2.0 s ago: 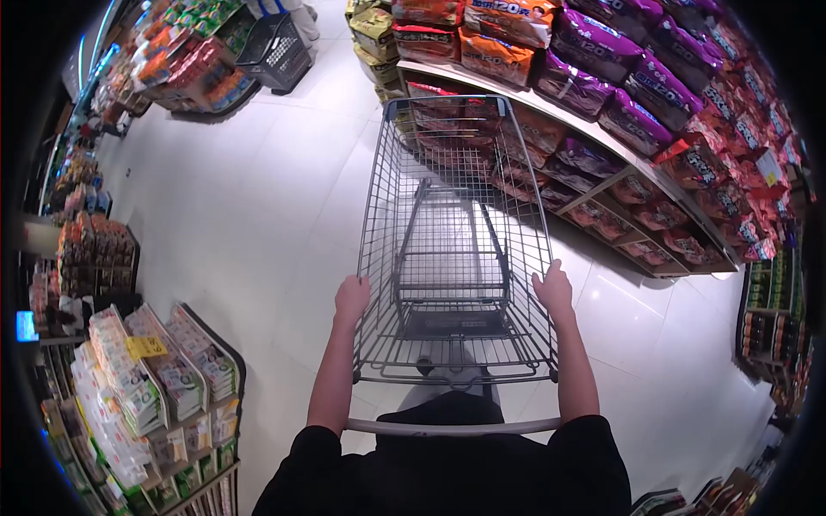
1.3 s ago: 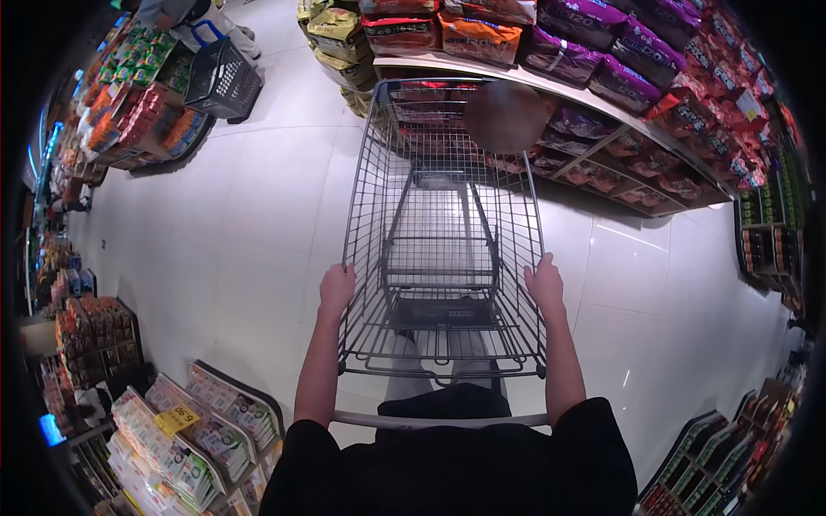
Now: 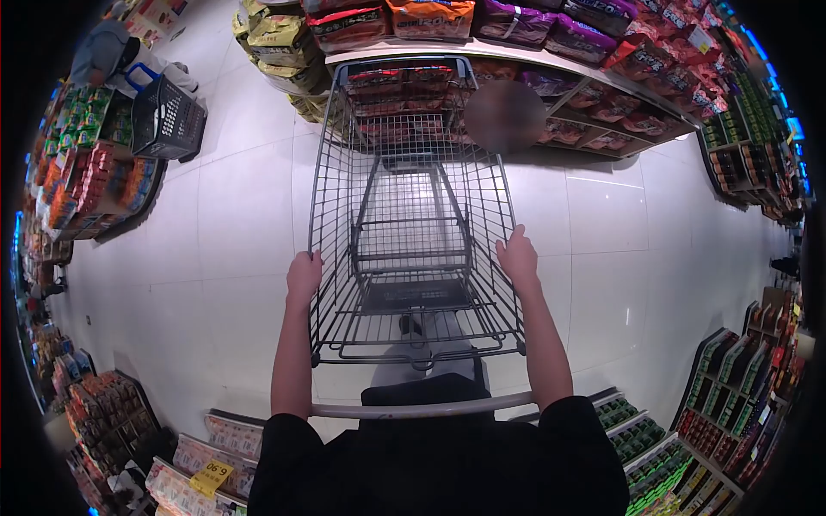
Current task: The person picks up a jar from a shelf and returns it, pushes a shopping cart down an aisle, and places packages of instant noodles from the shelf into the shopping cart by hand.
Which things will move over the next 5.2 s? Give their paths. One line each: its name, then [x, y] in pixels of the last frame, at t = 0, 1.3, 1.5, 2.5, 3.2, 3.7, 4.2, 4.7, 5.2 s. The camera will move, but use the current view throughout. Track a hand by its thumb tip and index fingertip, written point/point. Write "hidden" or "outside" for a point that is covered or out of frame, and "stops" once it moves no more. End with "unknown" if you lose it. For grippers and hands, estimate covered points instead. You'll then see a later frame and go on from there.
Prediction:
metal shopping cart: [410, 222] [403, 232] [414, 244] [455, 291] [513, 263] [519, 255] [516, 186] outside outside
left hand: [317, 251]/[317, 266] [314, 250]/[313, 264] [315, 250]/[315, 265] [390, 274]/[367, 246] [526, 262]/[516, 242] [541, 248]/[519, 229] [539, 162]/[521, 139] [557, 38]/[535, 25] outside
right hand: [500, 242]/[516, 237] [496, 240]/[512, 233] [496, 240]/[514, 232] [528, 415]/[529, 415] [586, 390]/[585, 390] [621, 305]/[620, 302] [657, 174]/[655, 167] [668, 122]/[664, 118] [681, 29]/[677, 21]

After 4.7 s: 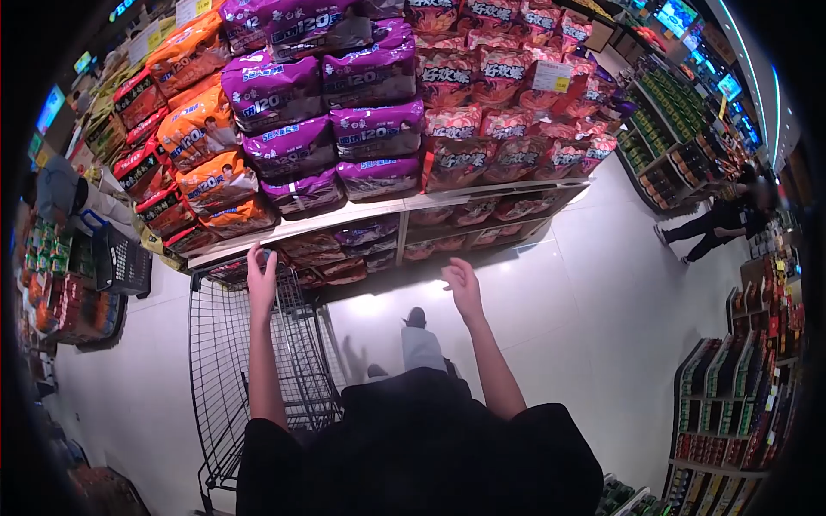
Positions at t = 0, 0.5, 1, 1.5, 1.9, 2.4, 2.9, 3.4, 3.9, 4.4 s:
purple instant noodle multipack: [316, 25] [316, 25] [319, 18] [315, 18] [315, 16] outside [340, 129] [352, 261] [235, 371] [268, 399]
left hand: [273, 254]/[260, 243] [276, 90]/[262, 81] [278, 14]/[258, 17] [283, 7]/[257, 13] [285, 10]/[269, 10] [236, 38]/[246, 26] [272, 178]/[282, 169] [299, 306]/[308, 293] [226, 420]/[227, 399] [275, 424]/[275, 419]
right hand: [445, 271]/[451, 259] [442, 119]/[445, 103] [355, 9]/outside [334, 11]/outside [334, 13]/[349, 2] [338, 5]/outside [382, 133]/[384, 109] [379, 246]/[374, 237] [254, 360]/[224, 332] [251, 386]/[256, 382]

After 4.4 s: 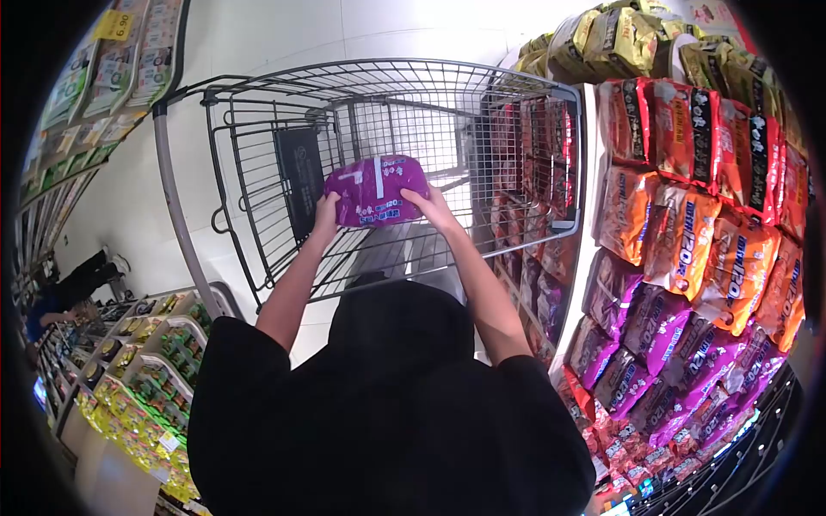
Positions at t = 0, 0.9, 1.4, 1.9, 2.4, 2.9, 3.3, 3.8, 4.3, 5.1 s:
purple instant noodle multipack: [667, 405] [667, 405] [667, 405] [667, 405] [667, 405] [667, 411] [663, 428] [581, 414] [547, 387] [445, 257]
left hand: [338, 195]/[344, 189] [366, 206]/[358, 196] [559, 303]/[566, 281] [610, 382]/[624, 370] [653, 430]/[677, 418] [657, 421]/[681, 412] [651, 439]/[670, 430] [615, 400]/[615, 388] [537, 382]/[540, 369] [359, 244]/[380, 224]
right hand: [405, 193]/[406, 183] [460, 240]/[471, 218] [563, 387]/[571, 382] [584, 418]/[591, 415] [641, 448]/[641, 446] [658, 439]/[660, 432] [643, 454]/[647, 449] [569, 460]/[577, 451] [551, 440]/[559, 429] [469, 346]/[488, 312]

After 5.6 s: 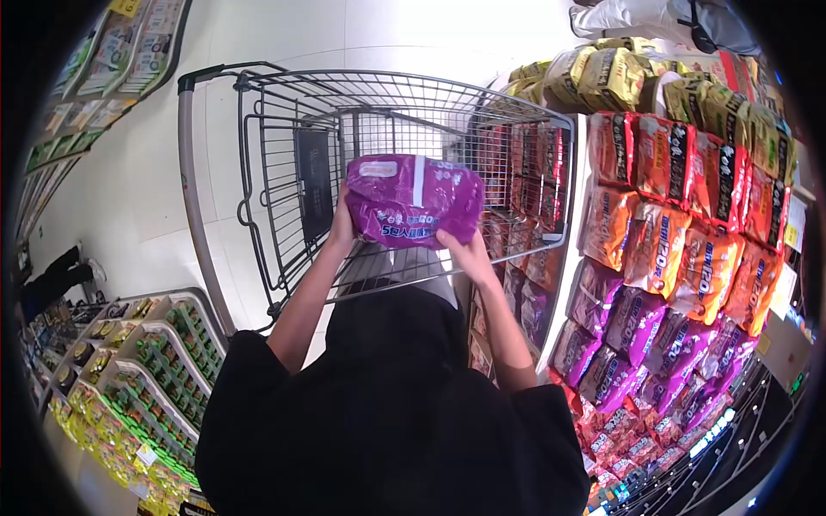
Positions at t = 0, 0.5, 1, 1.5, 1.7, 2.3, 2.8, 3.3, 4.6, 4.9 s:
purple instant noodle multipack: [413, 200] [364, 139] [380, 142] [376, 147] [365, 137] [362, 138] [371, 140] stops
left hand: [343, 180]/[364, 177] [325, 173]/[340, 164] [338, 138]/[349, 138] [345, 152]/[350, 153] [349, 161]/[356, 156] [345, 173]/[348, 170] [378, 189]/[370, 156] [456, 222]/[450, 199] [656, 357]/[670, 347] [673, 349]/[689, 338]
right hand: [438, 233]/[450, 209] [382, 112]/[390, 103] [400, 145]/[405, 141] [396, 145]/[407, 138] [375, 119]/[385, 102] [384, 183]/[392, 154] [464, 247]/[479, 226] [454, 348]/[457, 348] [580, 389]/[585, 386] [646, 386]/[654, 392]

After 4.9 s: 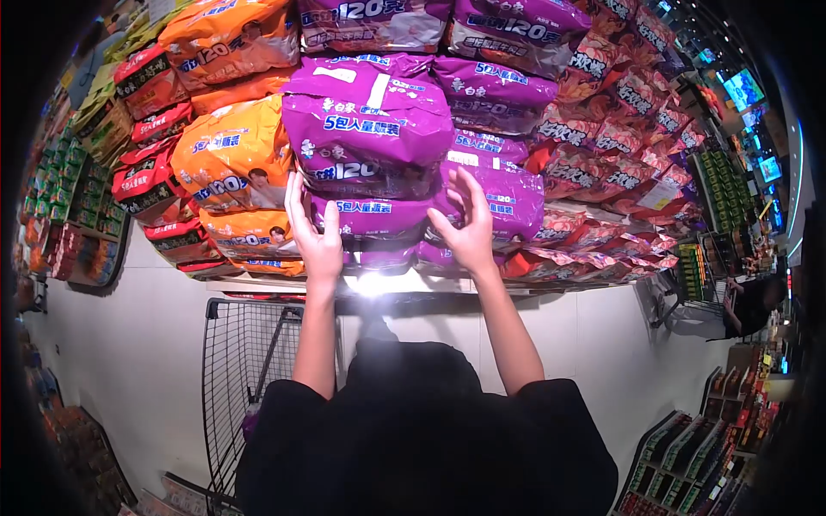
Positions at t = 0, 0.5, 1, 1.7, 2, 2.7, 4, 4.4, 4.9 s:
purple instant noodle multipack: [368, 129] [369, 125] [460, 157] [418, 333] [381, 380] [280, 410] [302, 390] stops
left hand: [330, 202]/[301, 175] [347, 190]/[307, 164] [317, 233]/[317, 189] [367, 373]/[363, 354] [341, 431]/[336, 411] [270, 450]/[272, 434] [302, 414]/[292, 411] [301, 413]/[288, 410] [313, 393]/[310, 385]
right hand: [430, 213]/[461, 171] [398, 181]/[411, 167] [494, 259]/[520, 223] [472, 367]/[470, 335] [432, 396]/[419, 367] [298, 417]/[286, 396] [297, 383]/[291, 363] [296, 389]/[290, 368] [305, 400]/[294, 385]

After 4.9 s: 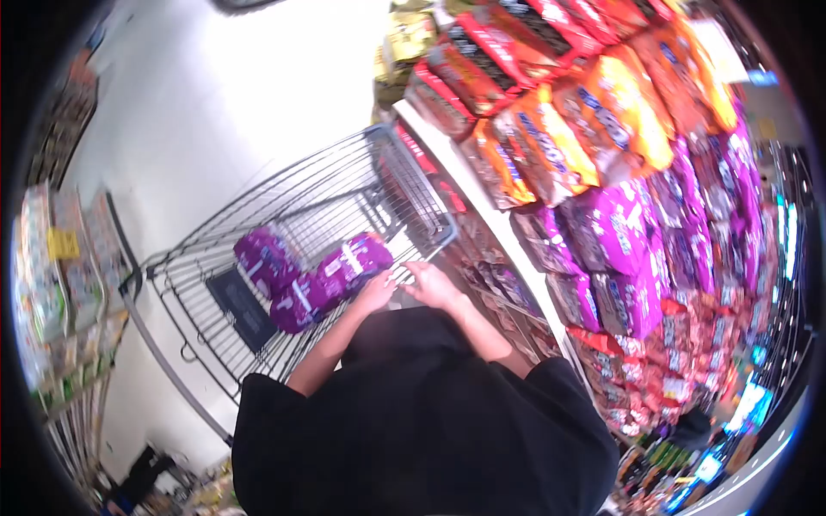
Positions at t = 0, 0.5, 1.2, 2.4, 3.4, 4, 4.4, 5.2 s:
purple instant noodle multipack: [741, 272] [741, 272] [741, 272] [743, 263] [670, 328] [592, 329] [508, 340] [304, 270]
left hand: [393, 281]/[392, 270] [503, 256]/[503, 240] [627, 303]/[636, 290] [732, 253]/[735, 218] [655, 278]/[651, 275] [533, 323]/[541, 297] [396, 366]/[431, 327] [277, 317]/[276, 296]
right hand: [406, 285]/[406, 263] [552, 312]/[557, 297] [635, 355]/[643, 355] [731, 282]/[736, 284] [646, 357]/[661, 359] [581, 351]/[601, 325] [526, 347]/[549, 290] [343, 225]/[333, 222]

